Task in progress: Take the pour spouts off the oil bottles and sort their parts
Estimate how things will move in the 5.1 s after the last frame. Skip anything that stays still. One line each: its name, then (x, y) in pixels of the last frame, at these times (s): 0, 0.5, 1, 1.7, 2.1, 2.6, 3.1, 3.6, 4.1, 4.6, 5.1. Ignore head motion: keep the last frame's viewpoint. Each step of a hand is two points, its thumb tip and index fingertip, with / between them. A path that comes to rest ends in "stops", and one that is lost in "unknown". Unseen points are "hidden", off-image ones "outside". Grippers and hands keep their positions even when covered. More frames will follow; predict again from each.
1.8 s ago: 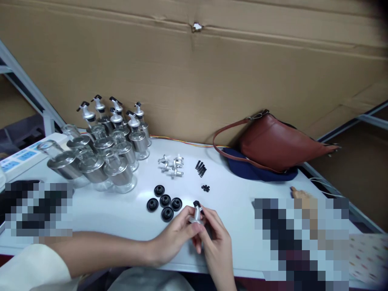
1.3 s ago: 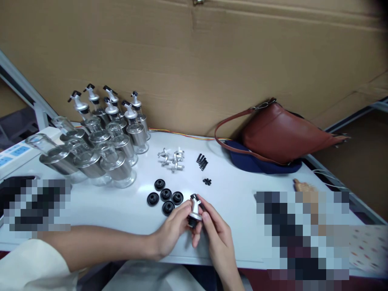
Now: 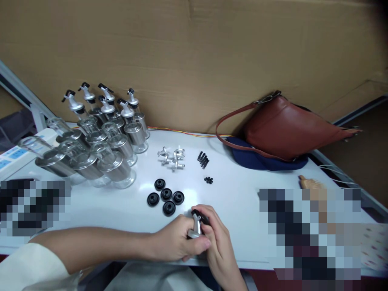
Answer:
silver pour spout body: (196, 226) (199, 230) (201, 227) (200, 226) (199, 223) (199, 218) (194, 211) (194, 210) (194, 208) (197, 214) (203, 211)
black spout lever: (199, 214) (201, 217) (201, 214) (209, 199) (213, 169) (211, 165) (208, 166) stops
small black spout cap: hidden hidden hidden (198, 210) (195, 207) (196, 204) (189, 198) (188, 197) hidden hidden hidden
left hand: (207, 243)/(191, 254) (210, 246)/(190, 258) (207, 247)/(195, 257) (214, 247)/(200, 224) (215, 242)/(199, 223) (213, 234)/(198, 218) (207, 223)/(198, 215) (207, 221)/(197, 213) (204, 212)/(197, 213) (205, 214)/(202, 219) (207, 212)/(209, 216)
right hand: (205, 222)/(192, 212) (206, 222)/(193, 213) (209, 217)/(196, 214) (218, 203)/(214, 200) (220, 166)/(215, 168) (214, 167)/(213, 171) (212, 169)/(208, 168) (204, 168)/(202, 170) (197, 200)/(204, 205) (194, 201)/(203, 214) (192, 196)/(205, 210)

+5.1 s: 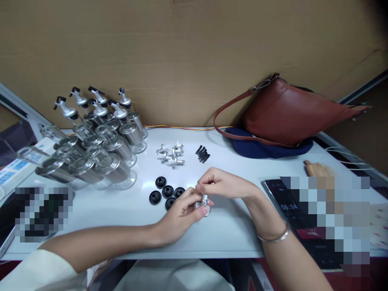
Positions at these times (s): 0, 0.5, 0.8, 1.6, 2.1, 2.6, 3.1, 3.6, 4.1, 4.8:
silver pour spout body: (204, 205) (199, 207) (200, 207) (200, 208) (200, 178) (191, 178) (187, 177) (186, 204) (178, 154) (175, 150)
small black spout cap: hidden (205, 169) (214, 164) (213, 172) hidden hidden hidden hidden hidden (210, 178)
black round stopper: hidden hidden hidden hidden (195, 183) (186, 179) (181, 176) (177, 203) (144, 192) hidden
left hand: (208, 206)/(211, 210) (202, 203)/(199, 205) (201, 200)/(201, 205) (203, 203)/(197, 201) (206, 187)/(197, 176) (184, 176)/(177, 181) (178, 168)/(166, 187) (169, 200)/(141, 212) (136, 195)/(135, 194) (141, 200)/(160, 180)
right hand: (192, 192)/(207, 204) (206, 169)/(206, 166) (216, 163)/(214, 165) (214, 170)/(214, 169) (199, 174)/(210, 187) (193, 173)/(193, 183) (193, 179)/(185, 178) (193, 192)/(181, 197) (182, 152)/(181, 152) (176, 201)/(178, 175)

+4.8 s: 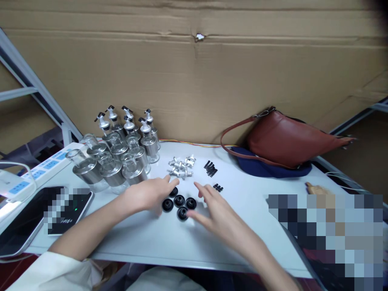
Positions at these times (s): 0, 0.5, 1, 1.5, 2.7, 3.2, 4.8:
steel-sleeved glass oil bottle: (150, 147) (150, 147) (150, 147) (150, 147) (148, 189) (125, 197) (124, 185)
steel-sleeved oil bottle with spout: (134, 139) (134, 139) (134, 139) (134, 139) outside (95, 196) (114, 174)
steel-sleeved oil bottle with spout: (113, 141) (113, 141) (113, 141) (113, 141) hidden hidden (51, 126)
silver pour spout body: (145, 128) (145, 128) (145, 128) (145, 128) (145, 144) (117, 175) (118, 158)
left hand: (158, 205)/(174, 189) (163, 214)/(177, 196) (168, 195)/(172, 179) (125, 123)/(121, 120) unknown
right hand: (189, 209)/(191, 185) (184, 216)/(188, 196) (192, 213)/(197, 193) (165, 151)/(166, 139) (128, 159)/(132, 156) (102, 186)/(113, 173) (147, 172)/(153, 149)

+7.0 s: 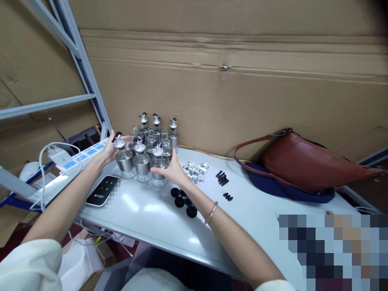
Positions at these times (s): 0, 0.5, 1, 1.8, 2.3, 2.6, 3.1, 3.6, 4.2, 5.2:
steel-sleeved glass oil bottle: hidden (159, 169) (159, 170) (169, 233) (230, 228) (236, 228) (238, 234) (233, 235) (239, 247) (162, 172)
silver pour spout body: hidden (158, 151) (158, 150) (175, 217) (259, 214) (261, 210) (267, 215) (267, 214) (297, 205) (246, 203)
black spout lever: hidden hidden hidden (168, 212) (249, 217) (253, 217) (255, 220) (249, 215) (278, 195) (242, 198)
left hand: (113, 126)/(130, 140) (133, 125)/(140, 131) (107, 116)/(120, 123) (155, 228)/(154, 206) (228, 227)/(229, 196) (237, 225)/(242, 205) (243, 223)/(249, 210) (236, 223)/(245, 220) (269, 267)/(262, 246) (163, 150)/(164, 147)

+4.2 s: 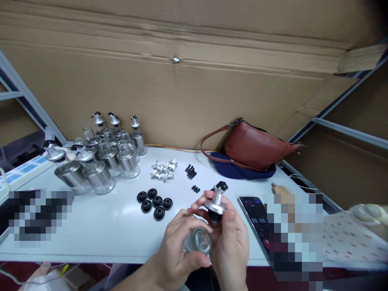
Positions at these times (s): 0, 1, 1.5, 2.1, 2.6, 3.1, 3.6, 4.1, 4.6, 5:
steel-sleeved glass oil bottle: (195, 243) (121, 179) stops
silver pour spout body: (216, 201) (190, 202) (181, 188) (174, 183) (173, 192) (175, 199) (173, 192) (167, 186) (173, 182) (174, 183)
black spout lever: (221, 186) (197, 193) (187, 184) (182, 186) (179, 188) (179, 191) (196, 173) (201, 177) (197, 177) (197, 178)
left hand: (206, 265)/(211, 238) (116, 155)/(120, 151) (179, 191)/(183, 178) (178, 190)/(172, 179) (179, 200)/(176, 196) (184, 204)/(171, 205) (179, 196)/(175, 191) (171, 189)/(168, 179) (174, 188)/(170, 177) (174, 189)/(171, 178)
right hand: (229, 208)/(206, 197) (193, 202)/(184, 198) (179, 192)/(175, 178) (172, 179)/(175, 178) (170, 187)/(176, 186) (169, 191)/(183, 192) (197, 163)/(200, 173) (203, 178)/(198, 178) stops

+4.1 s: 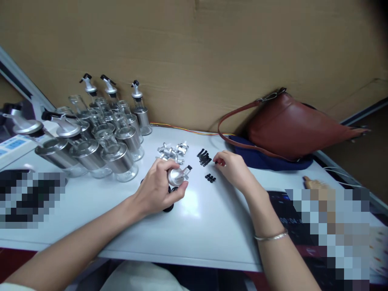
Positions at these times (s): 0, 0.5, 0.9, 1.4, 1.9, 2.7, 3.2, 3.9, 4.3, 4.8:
silver pour spout body: (178, 176) (185, 171) (187, 172) (187, 171) (187, 171) (186, 170) (187, 172) (174, 159) (176, 163) (177, 163)
black spout lever: (216, 163) (210, 163) (210, 164) (210, 165) (209, 164) hidden hidden (208, 165) stops
small black spout cap: (189, 167) (200, 167) (201, 167) (200, 168) (200, 170) (197, 168) (203, 162) (213, 154) (213, 154) (214, 170)
left hand: (183, 180)/(179, 167) (186, 178)/(182, 164) (186, 179)/(183, 165) (186, 178)/(183, 165) (187, 177)/(185, 164) (187, 179)/(178, 173) (184, 175)/(187, 166) (181, 165)/(175, 158) (182, 169)/(176, 160) (182, 170)/(177, 161)
right hand: (219, 164)/(213, 164) (220, 164)/(212, 165) (217, 164)/(212, 165) (217, 167)/(210, 168) (214, 166)/(208, 165) (196, 165)/(196, 172) (196, 165)/(204, 181) (216, 153)/(217, 156) (212, 154)/(214, 157) (218, 171)/(215, 173)

